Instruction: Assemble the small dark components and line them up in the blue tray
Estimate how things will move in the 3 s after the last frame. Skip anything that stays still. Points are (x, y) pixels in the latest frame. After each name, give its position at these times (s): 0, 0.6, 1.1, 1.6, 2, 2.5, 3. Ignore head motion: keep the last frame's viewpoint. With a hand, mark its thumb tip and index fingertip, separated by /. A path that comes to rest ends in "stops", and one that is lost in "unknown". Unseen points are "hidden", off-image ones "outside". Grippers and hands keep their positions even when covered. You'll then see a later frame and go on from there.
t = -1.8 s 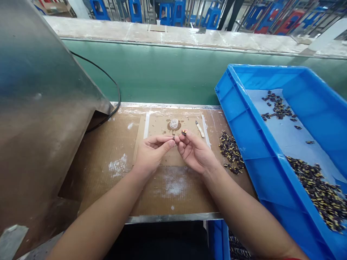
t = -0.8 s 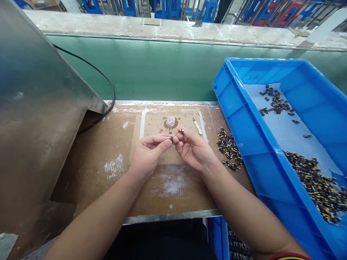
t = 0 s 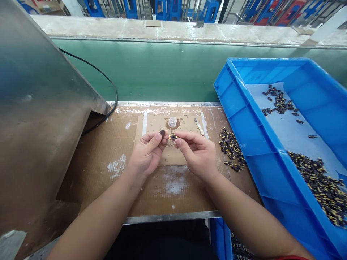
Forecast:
small dark disc: (162, 134) (165, 136) (168, 136) (169, 137) (172, 136) (173, 135) (169, 137)
left hand: (163, 135)/(161, 135) (166, 138)/(163, 137) (169, 139)/(165, 137) (170, 141)/(166, 138) (172, 141)/(172, 136) (172, 141)/(173, 134) (168, 141)/(169, 138)
right hand: (176, 141)/(175, 134) (175, 144)/(172, 138) (175, 142)/(170, 139) (176, 143)/(172, 139) (178, 140)/(173, 137) (179, 139)/(174, 136) (174, 146)/(170, 145)

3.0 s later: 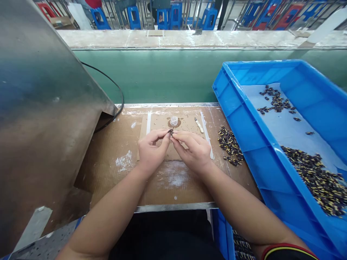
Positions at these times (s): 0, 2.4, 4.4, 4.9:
left hand: (170, 135)/(171, 133) (178, 140)/(177, 137) unknown
right hand: (175, 140)/(172, 138) (245, 249)/outside (178, 112)/(179, 110) (179, 110)/(178, 109)

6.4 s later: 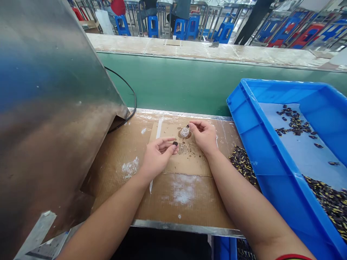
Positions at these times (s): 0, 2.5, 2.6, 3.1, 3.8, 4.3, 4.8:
small dark disc: (175, 144) (136, 148) stops
small dark disc: hidden hidden hidden hidden (169, 167) (174, 146) (171, 142)

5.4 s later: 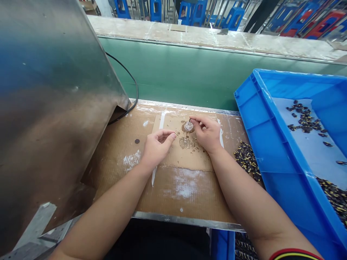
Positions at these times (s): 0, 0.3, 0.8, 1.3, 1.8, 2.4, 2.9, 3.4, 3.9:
small black and yellow piece: (190, 121) (190, 120) (193, 118) (199, 119) (188, 146) (187, 149) (187, 147) (187, 147) (189, 145)
small dark disc: (176, 135) (176, 134) (174, 134) (169, 129) (178, 140) (180, 143) (181, 144) (184, 145) (187, 144)
left hand: (175, 134)/(174, 134) (175, 134)/(175, 135) (175, 134)/(173, 135) (170, 130)/(165, 131) (178, 142)/(174, 143) (181, 146)/(177, 143) (183, 147)/(177, 146) (185, 148)/(180, 145) (186, 151)/(188, 146)
right hand: (193, 120)/(189, 119) (194, 120)/(189, 119) (196, 119)/(193, 117) (203, 116)/(204, 117) (190, 152)/(190, 145) (190, 156)/(189, 149) (190, 155)/(188, 148) (193, 153)/(186, 149) (194, 151)/(189, 147)

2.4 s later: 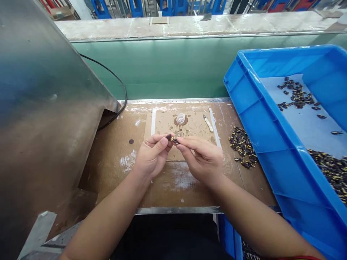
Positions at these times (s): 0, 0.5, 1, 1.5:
small dark disc: (169, 137) (170, 138) (173, 138) (176, 137)
left hand: (169, 139)/(166, 138) (170, 140)/(166, 140) (173, 141)/(169, 139) (176, 144)/(177, 139)

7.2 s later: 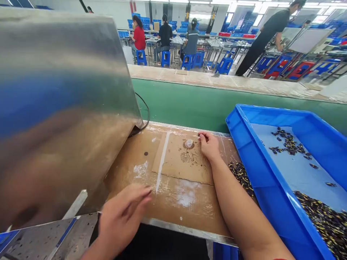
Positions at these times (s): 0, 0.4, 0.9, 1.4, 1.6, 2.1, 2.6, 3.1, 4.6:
small black and yellow piece: (199, 135) (203, 137) (199, 135) (190, 139) (190, 138) (191, 136) (186, 150) (188, 152) (186, 155)
small dark disc: hidden (179, 146) (174, 148) (177, 149) (177, 149) (174, 148) (177, 148) (183, 153) (184, 154)
right hand: (200, 134)/(198, 134) (204, 138)/(200, 137) (200, 135)/(198, 133) (192, 137)/(189, 136) (192, 138)/(189, 137) (194, 136)/(191, 136) (187, 152)/(187, 147) (190, 155)/(189, 152) (189, 160)/(186, 158)

